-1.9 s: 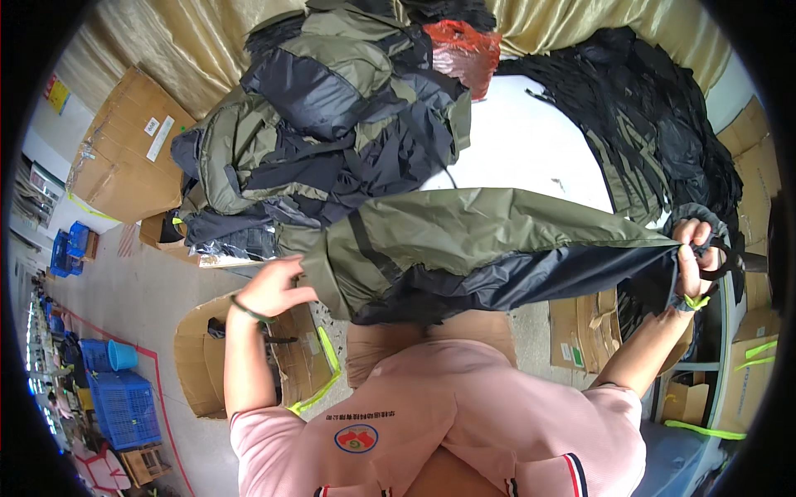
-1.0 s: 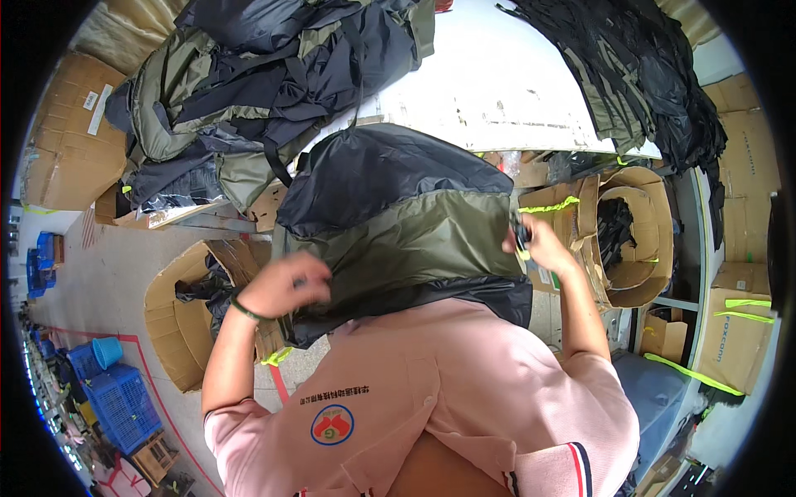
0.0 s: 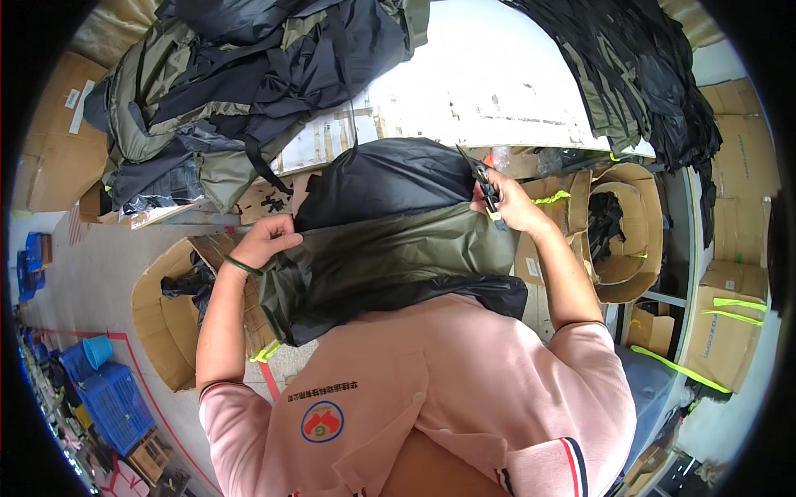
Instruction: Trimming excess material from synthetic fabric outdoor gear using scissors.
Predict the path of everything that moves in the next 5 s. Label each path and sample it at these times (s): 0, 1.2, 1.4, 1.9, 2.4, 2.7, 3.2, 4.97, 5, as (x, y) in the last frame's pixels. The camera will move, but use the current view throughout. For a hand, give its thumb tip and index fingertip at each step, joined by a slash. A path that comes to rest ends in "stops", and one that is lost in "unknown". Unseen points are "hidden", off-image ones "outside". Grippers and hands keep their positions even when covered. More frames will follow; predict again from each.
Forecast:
black scissors with neon-wrapped handle: (485, 186) (358, 225) (357, 229) (360, 235) (362, 231) (362, 232) (366, 232) (467, 191) (474, 192)
olive and black fabric bag piece: (396, 239) (347, 256) (347, 258) (346, 263) (344, 263) (346, 263) (345, 263) (395, 243) (396, 243)
left hand: (301, 243)/(290, 244) (322, 252)/(305, 228) (327, 255)/(311, 228) (321, 264)/(308, 235) (312, 264)/(302, 235) (314, 264)/(302, 231) (314, 265)/(301, 231) (429, 212)/(432, 208) (429, 213)/(432, 208)
right hand: (482, 206)/(478, 194) (384, 245)/(388, 208) (382, 249)/(386, 214) (385, 256)/(393, 223) (386, 258)/(391, 221) (385, 251)/(388, 218) (387, 251)/(393, 221) (459, 215)/(469, 193) (465, 219)/(479, 194)

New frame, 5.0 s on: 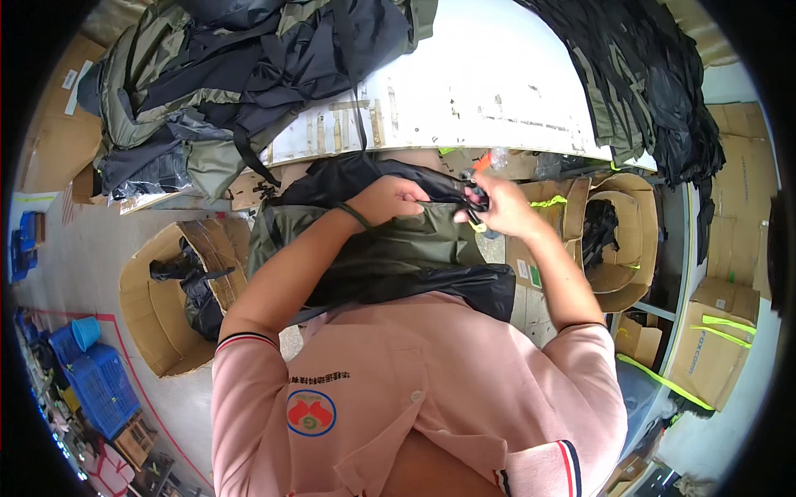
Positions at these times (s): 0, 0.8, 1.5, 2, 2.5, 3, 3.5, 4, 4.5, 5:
black scissors with neon-wrapped handle: (470, 194) (480, 207) (483, 207) (494, 198) (484, 241) (474, 251) (457, 240) (488, 227) (482, 221) (399, 53)
olive and black fabric bag piece: (386, 240) (384, 246) (386, 245) (389, 240) (391, 243) (380, 231) (372, 245) (348, 247) (341, 241) (154, 297)
left hand: (421, 212)/(425, 207) (425, 217)/(432, 212) (425, 216)/(430, 210) (430, 196)/(431, 199) (421, 199)/(417, 194) (423, 274)/(428, 270) (387, 240)/(390, 233) (312, 322)/(300, 297) (284, 297)/(283, 283) (122, 359)/(117, 356)
right hand: (458, 222)/(474, 196) (486, 234)/(504, 208) (490, 233)/(510, 210) (486, 224)/(507, 205) (475, 266)/(480, 241) (463, 273)/(475, 253) (456, 261)/(460, 240) (491, 240)/(483, 228) (487, 231)/(477, 223) (380, 75)/(389, 60)

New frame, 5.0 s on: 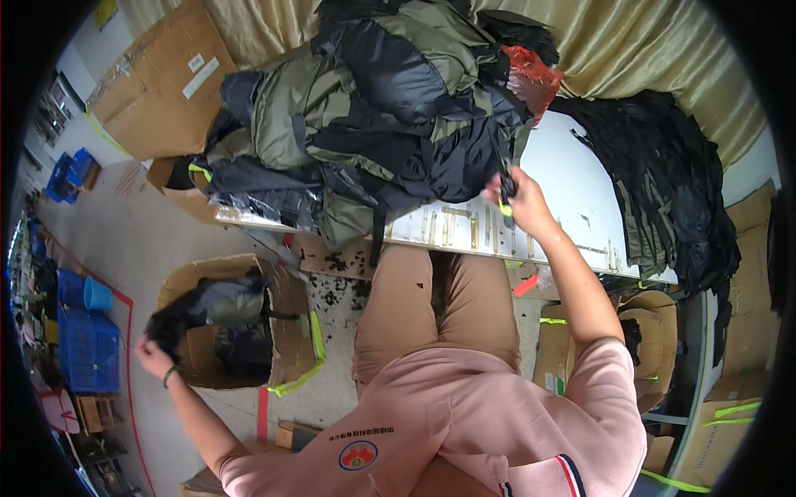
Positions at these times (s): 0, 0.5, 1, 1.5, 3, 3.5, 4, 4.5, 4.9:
black scissors with neon-wrapped handle: (505, 183) (425, 166) (620, 113) (669, 174) (498, 287) (532, 282) (554, 289) (483, 287) (457, 288)
olive and black fabric bag piece: (209, 308) (228, 310) (259, 311) stops
olive and black fabric bag piece: (460, 159) (457, 153) (463, 140) (525, 243) (452, 320) (456, 325) (472, 320) (452, 326) (447, 326)
left hand: (148, 341)/(143, 336) (300, 142)/(298, 108) (335, 124)/(345, 96) (405, 198)/(422, 180) (380, 317)/(378, 306) (396, 321)/(391, 309) (392, 304)/(391, 295) (411, 305)/(409, 296) (417, 307)/(416, 297)
right hand: (489, 196)/(497, 186) (421, 182)/(433, 171) (584, 121)/(591, 118) (638, 177)/(648, 182) (494, 299)/(492, 281) (533, 303)/(525, 284) (547, 310)/(549, 296) (488, 312)/(502, 283) (471, 308)/(483, 278)

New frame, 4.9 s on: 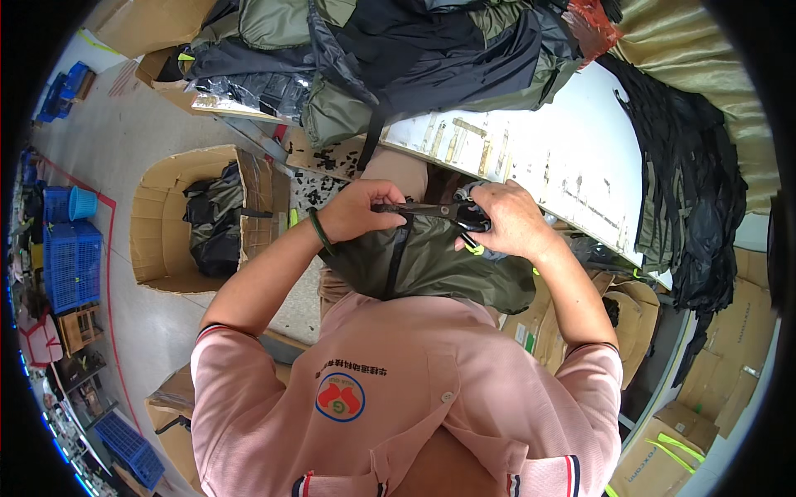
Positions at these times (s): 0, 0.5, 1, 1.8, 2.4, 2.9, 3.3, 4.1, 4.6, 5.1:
black scissors with neon-wrapped handle: (453, 212) (472, 216) (480, 224) (462, 224) (473, 212) (490, 160) (518, 206) (546, 247) (540, 246) (562, 251)
olive and black fabric bag piece: (432, 255) (433, 252) (432, 252) (430, 256) (431, 258) (430, 252) (437, 232) (460, 253) (456, 254) (474, 248)
left hand: (402, 225)/(403, 213) (397, 223)/(386, 221) (400, 227)/(390, 227) (403, 228)/(405, 217) (403, 229)/(404, 214) (403, 234)/(414, 202) (345, 193)/(354, 181) (502, 248)/(496, 238) (501, 249)/(493, 241) (505, 214)/(506, 199)
right hand: (465, 240)/(485, 209) (479, 247)/(500, 220) (494, 249)/(505, 217) (472, 255)/(491, 224) (465, 240)/(484, 216) (468, 181)/(472, 171) (510, 224)/(512, 205) (554, 267)/(571, 248) (550, 266)/(563, 245) (549, 265)/(562, 256)

